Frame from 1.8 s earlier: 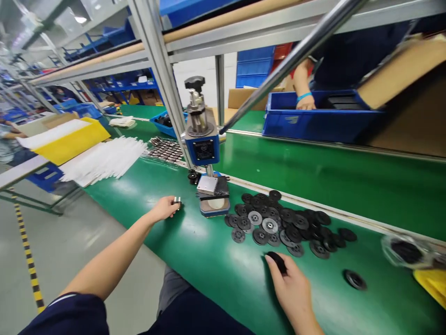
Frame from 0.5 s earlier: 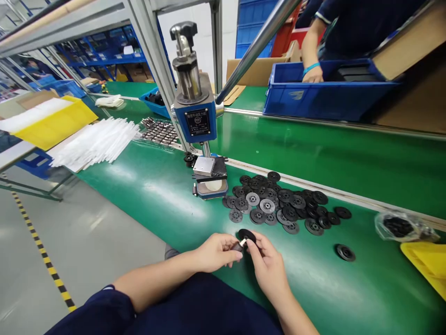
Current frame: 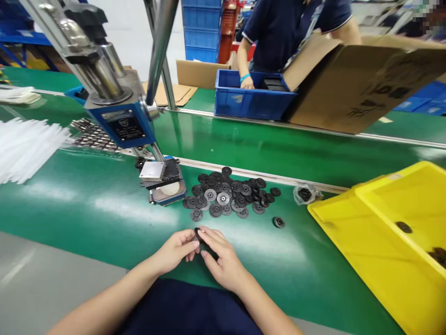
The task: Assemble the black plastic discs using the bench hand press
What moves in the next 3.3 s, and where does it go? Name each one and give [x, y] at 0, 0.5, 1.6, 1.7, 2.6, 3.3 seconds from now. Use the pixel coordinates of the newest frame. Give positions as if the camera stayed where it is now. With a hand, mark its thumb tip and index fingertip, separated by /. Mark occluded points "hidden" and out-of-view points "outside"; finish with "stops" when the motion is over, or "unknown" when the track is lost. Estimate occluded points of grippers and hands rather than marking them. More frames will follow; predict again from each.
flat black plastic disc: [199, 235] [195, 227] [195, 233] [194, 233] [195, 242] [193, 242]
stepped black plastic disc: [279, 222] hidden [228, 230] [226, 231] [195, 242] [194, 242]
left hand: [200, 241]/[201, 244] [200, 234]/[198, 230] [198, 241]/[200, 235] stops
right hand: [205, 254]/[197, 233] [259, 230]/[258, 224] [222, 234]/[232, 224] [221, 235]/[227, 224] [195, 249]/[197, 235] [194, 249]/[195, 236]

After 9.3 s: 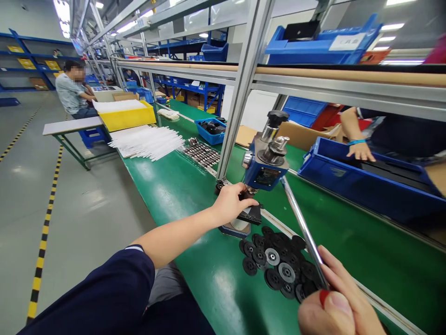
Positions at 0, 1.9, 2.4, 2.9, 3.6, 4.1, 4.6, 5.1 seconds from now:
press lever with red knob: hidden [280, 216] [281, 217] [343, 234] [410, 156] stops

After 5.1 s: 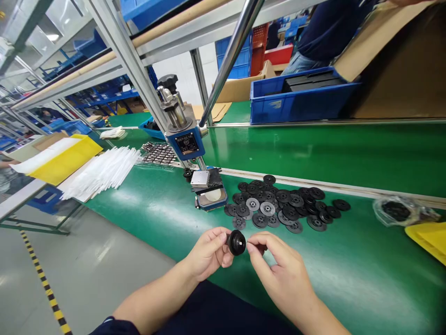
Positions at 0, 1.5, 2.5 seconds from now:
flat black plastic disc: [236, 243] [234, 217] [250, 252]
stepped black plastic disc: [238, 244] [237, 215] [251, 250]
left hand: [226, 233]/[231, 237] [235, 228]/[232, 220] [245, 253]/[254, 251]
right hand: [251, 249]/[249, 247] [276, 252]/[275, 232] [247, 264]/[253, 240]

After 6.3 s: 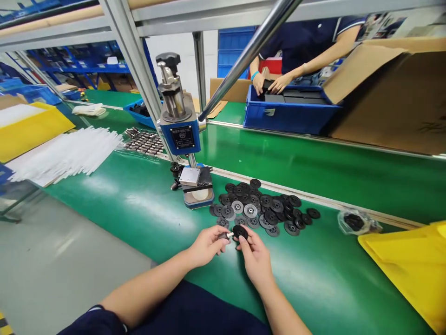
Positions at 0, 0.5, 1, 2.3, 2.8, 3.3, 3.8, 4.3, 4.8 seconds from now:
flat black plastic disc: [240, 233] [236, 239] [238, 240] [227, 233] [226, 235] [227, 235] [225, 234] [225, 237] [226, 242]
stepped black plastic disc: hidden hidden hidden hidden [294, 224] [294, 231] [252, 252] [253, 248] [249, 244]
left hand: [229, 242]/[231, 235] [229, 244]/[233, 241] [231, 246]/[235, 246] [230, 242]/[227, 236] [230, 244]/[227, 239] [229, 243]/[229, 239] stops
right hand: [241, 238]/[240, 227] [241, 245]/[235, 231] [242, 248]/[236, 234] [234, 251]/[234, 231] [290, 223]/[295, 215] [290, 232]/[288, 222] [245, 252]/[247, 236] [248, 251]/[254, 237] [243, 248]/[250, 239]

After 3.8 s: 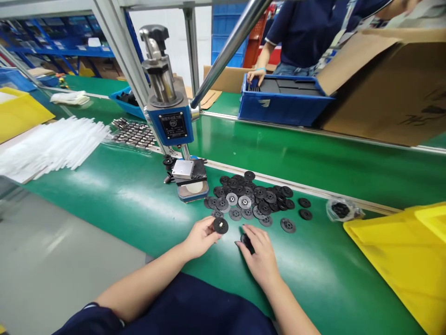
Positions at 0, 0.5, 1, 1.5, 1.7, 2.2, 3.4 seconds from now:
flat black plastic disc: [220, 225] [220, 228] [221, 232] [219, 236] stops
stepped black plastic disc: [246, 241] [247, 237] [243, 233] [223, 237] stops
left hand: [224, 234]/[223, 230] [225, 237]/[224, 231] [225, 239]/[225, 232] [222, 242]/[225, 235] stops
right hand: [240, 241]/[242, 226] [243, 240]/[248, 227] [237, 238]/[244, 228] [220, 244]/[224, 229] [220, 244]/[224, 231] stops

